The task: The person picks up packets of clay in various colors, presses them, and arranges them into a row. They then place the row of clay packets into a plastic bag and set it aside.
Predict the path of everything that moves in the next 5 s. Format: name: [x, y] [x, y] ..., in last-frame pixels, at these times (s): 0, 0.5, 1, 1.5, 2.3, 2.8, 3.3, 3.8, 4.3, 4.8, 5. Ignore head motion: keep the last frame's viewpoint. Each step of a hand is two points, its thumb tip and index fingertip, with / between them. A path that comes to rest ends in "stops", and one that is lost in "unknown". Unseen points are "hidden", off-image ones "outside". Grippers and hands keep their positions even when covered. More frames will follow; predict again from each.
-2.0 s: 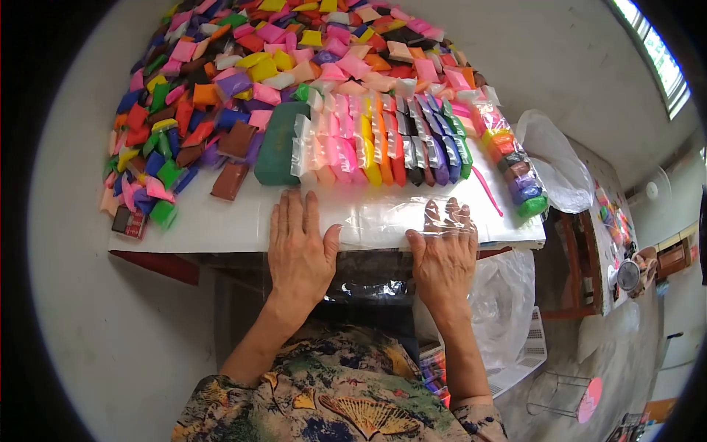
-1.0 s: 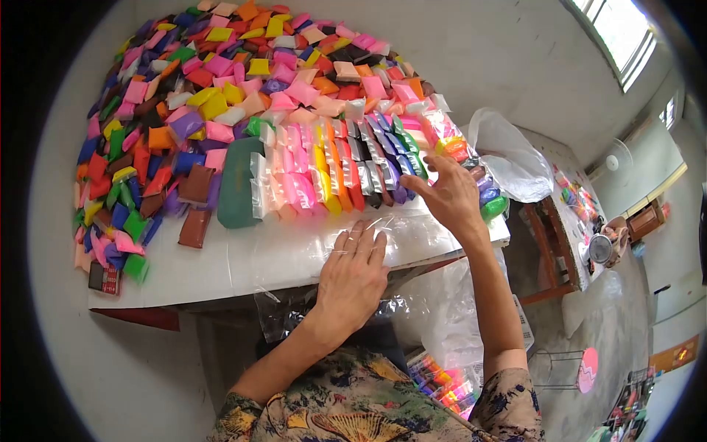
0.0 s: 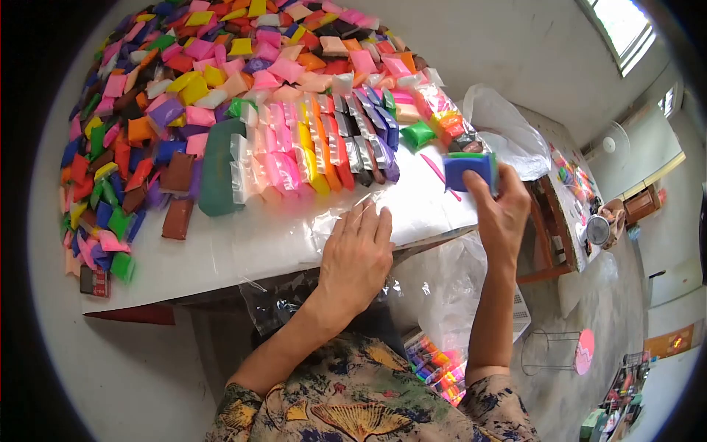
clear plastic bag: [342, 245] [341, 243] [344, 242] [346, 242] [333, 245] [326, 245] [327, 244] [327, 246] [326, 244] [330, 240] [340, 239]
blue and green clay packets: [470, 171] [424, 223] [422, 207] [423, 203] [415, 215] [411, 211] [411, 206] [416, 197] stops
brown and purple clay packets: [382, 161] [382, 161] [382, 161] [382, 161] [382, 161] [384, 150] [459, 189] [418, 231] [407, 224] [395, 210] [389, 197]
left hand: [386, 245]/[384, 206] [379, 239]/[390, 192] [379, 241]/[384, 209] [394, 248]/[403, 210] [394, 255]/[401, 214] [386, 252]/[401, 211] [383, 252]/[399, 209] [383, 253]/[393, 216] [368, 236]/[383, 193] [372, 241]/[377, 211] [374, 239]/[376, 202]
right hand: [469, 174]/[483, 166] [414, 233]/[445, 212] [411, 217]/[441, 214] [412, 225]/[444, 211] [367, 153]/[397, 143] [381, 156]/[401, 151] [461, 192]/[471, 174] [418, 236]/[437, 216] [405, 238]/[427, 218] [397, 233]/[419, 225] [395, 222]/[408, 217]

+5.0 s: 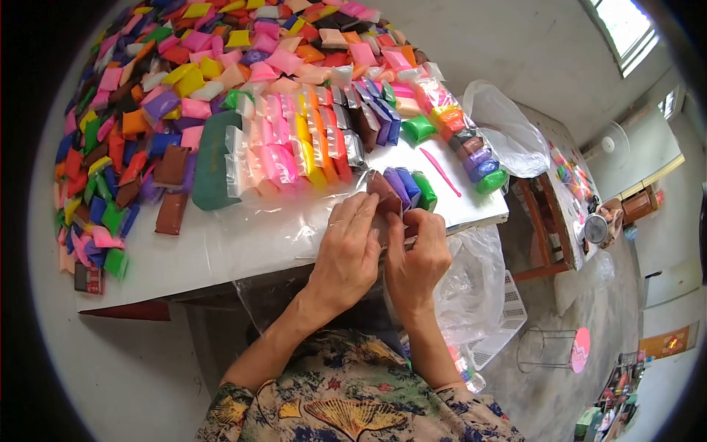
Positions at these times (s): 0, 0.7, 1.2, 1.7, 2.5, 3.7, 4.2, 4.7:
clear plastic bag: [337, 234] [334, 236] [331, 238] [329, 243] [326, 242] [346, 234] [353, 233] [356, 230]
brown and purple clay packets: [389, 191] [394, 195] [398, 218] [399, 222] [399, 197] [399, 190] stops
red and black clay packets: [348, 156] [348, 156] [346, 153] [353, 146] [405, 244] [376, 205] [373, 198] [375, 198]
left hand: [372, 235]/[375, 197] [378, 236]/[375, 197] [382, 249]/[382, 205] [381, 253]/[379, 205] [369, 250]/[382, 183] [357, 233]/[356, 216] [364, 232]/[353, 198] [368, 236]/[354, 197]
right hand: [394, 217]/[408, 212] [429, 183]/[440, 173] [323, 144]/[373, 160] [345, 151]/[372, 157] [407, 258]/[425, 230] [374, 228]/[400, 214] [395, 241]/[412, 218] [442, 224]/[457, 202]

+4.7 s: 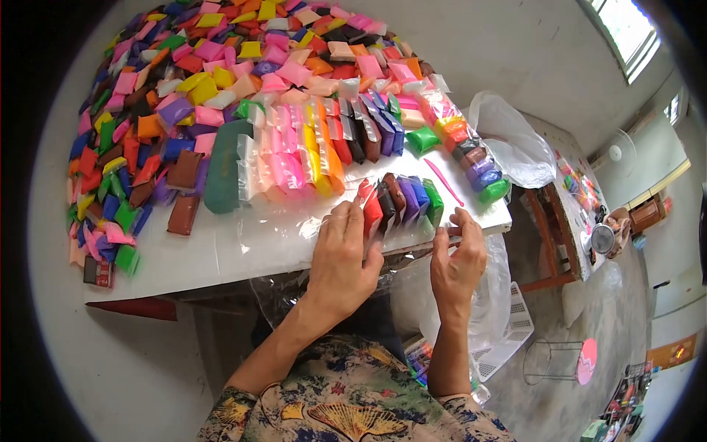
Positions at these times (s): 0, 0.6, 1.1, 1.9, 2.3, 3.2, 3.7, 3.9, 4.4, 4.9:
clear plastic bag: [359, 236] [350, 237] [337, 239] [335, 238] [332, 240] [337, 238] stops
yellow and orange clay packets: [328, 172] [328, 172] [324, 169] [418, 189] [396, 257] [348, 230] [356, 240] [356, 241] [348, 224] [351, 210]
left hand: [371, 242]/[358, 204] [377, 234]/[359, 196] [375, 237]/[367, 207] [373, 244]/[359, 202] [358, 248]/[352, 192] [339, 273]/[326, 231] [325, 267]/[325, 217] [317, 268]/[323, 215] [327, 277]/[342, 255] [339, 254]/[333, 214]
right hand: [444, 231]/[458, 210] [460, 225]/[467, 206] [307, 166]/[346, 174] [407, 199]/[431, 167] [394, 271]/[416, 237] [350, 250]/[377, 219] [357, 261]/[377, 242] [359, 263]/[378, 243] [351, 247]/[373, 229] [354, 242]/[363, 235]

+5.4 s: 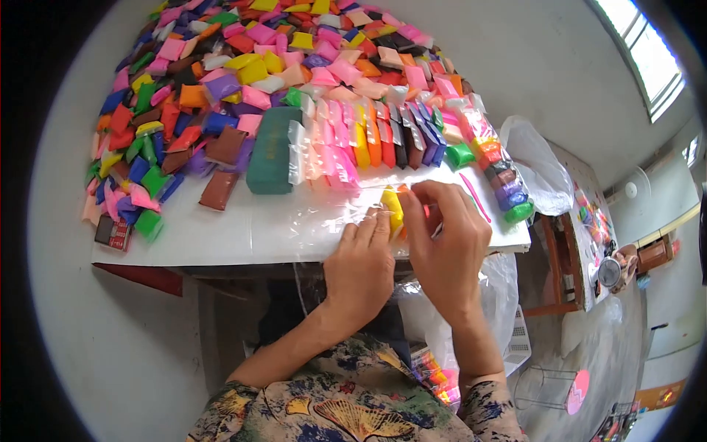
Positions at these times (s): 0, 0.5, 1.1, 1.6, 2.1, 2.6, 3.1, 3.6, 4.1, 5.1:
two pink clay packets: [339, 168] [339, 162] [350, 155] [424, 253] [378, 243] [375, 214] [376, 211] hidden hidden [375, 203]
white and peach clay packets: [307, 167] [307, 167] [307, 167] [307, 167] [307, 167] [307, 167] [307, 167] [305, 159] [315, 154] [364, 243]
left hand: [383, 249]/[380, 215] [389, 260]/[389, 232] [390, 259]/[387, 232] [370, 259]/[375, 209] [356, 260]/[350, 209] [358, 259]/[359, 218] [363, 261]/[357, 209] [370, 264]/[371, 234] [365, 261]/[366, 240] [339, 271]/[326, 222]
right hand: [405, 199]/[417, 192] [329, 164]/[363, 171] [351, 157]/[371, 160] [421, 263]/[439, 247] [381, 256]/[400, 236] [376, 244]/[395, 228] [404, 242]/[415, 228] [279, 172]/[324, 180] [316, 161]/[333, 159] [367, 258]/[387, 232]

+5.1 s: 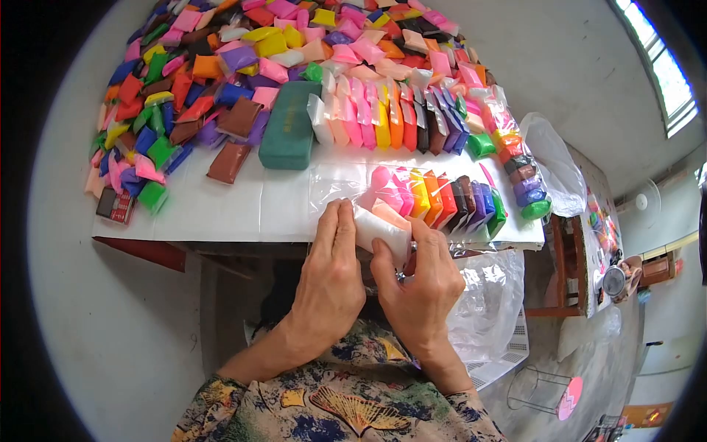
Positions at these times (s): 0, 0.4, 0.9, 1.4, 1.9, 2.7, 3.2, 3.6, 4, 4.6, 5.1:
clear plastic bag: [403, 218] [405, 216] [411, 216] [417, 219] [422, 221] [425, 219] [425, 218] [425, 218] [418, 214] [407, 209] [401, 205]
blue and green clay packets: [493, 209] [493, 209] [493, 209] [493, 209] [493, 209] [494, 206] [496, 205] [496, 206] [490, 199] [473, 190] [468, 186]
white and peach clay packets: [382, 227] [375, 215] [359, 189] [362, 183] stops
left hand: [353, 255]/[343, 202] [357, 250]/[340, 201] [353, 253]/[349, 202] [360, 248]/[349, 188] [372, 235]/[345, 183] [361, 228]/[341, 176] [360, 229]/[344, 177] [360, 233]/[344, 182] [362, 235]/[345, 182] [361, 235]/[341, 181] [360, 236]/[339, 184]
right hand: [384, 243]/[408, 216] [373, 231]/[401, 205] [354, 206]/[382, 216] [372, 239]/[380, 224] [501, 244]/[524, 233] [489, 229]/[507, 219] [485, 220]/[514, 209] [471, 216]/[513, 199] [453, 212]/[499, 188] [432, 207]/[477, 171] [417, 203]/[458, 162]

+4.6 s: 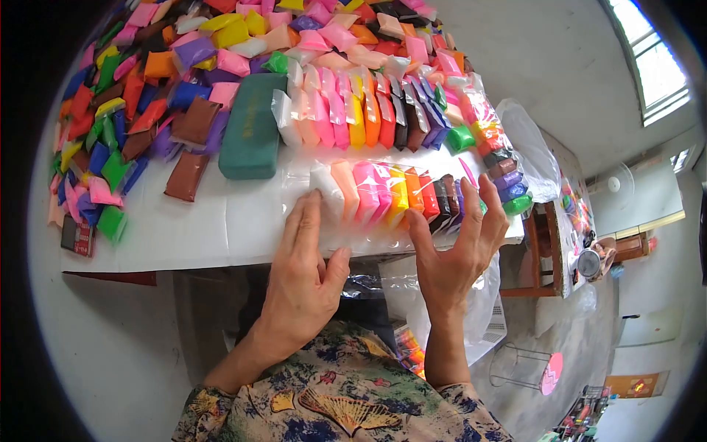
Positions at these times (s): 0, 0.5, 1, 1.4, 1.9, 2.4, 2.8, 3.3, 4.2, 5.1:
clear plastic bag: [390, 221] [384, 218] [381, 217] [382, 220] [399, 226] [403, 222] [412, 229] [406, 230] [411, 216] [421, 206]
blue and green clay packets: [462, 199] [459, 197] [456, 194] [470, 212] [478, 211] [479, 207] [478, 210] [479, 205] [479, 207] [487, 199]
white and peach clay packets: [336, 190] [334, 191] [333, 191] [333, 190] [341, 191] [340, 180] [351, 178] hidden hidden hidden
left hand: [340, 252]/[314, 192] [339, 254]/[312, 196] [341, 254]/[311, 196] [326, 251]/[311, 192] [353, 239]/[317, 183] [338, 221]/[312, 175] [327, 240]/[316, 202] [418, 219]/[416, 154] [408, 227]/[428, 178] [403, 255]/[418, 212]
right hand: [416, 215]/[468, 179] [399, 212]/[448, 171] [371, 212]/[432, 168] [351, 209]/[402, 162] [491, 225]/[505, 207] [480, 226]/[491, 205] [480, 244]/[508, 217] [438, 272]/[447, 255] [448, 261]/[462, 246] [462, 222]/[469, 216]

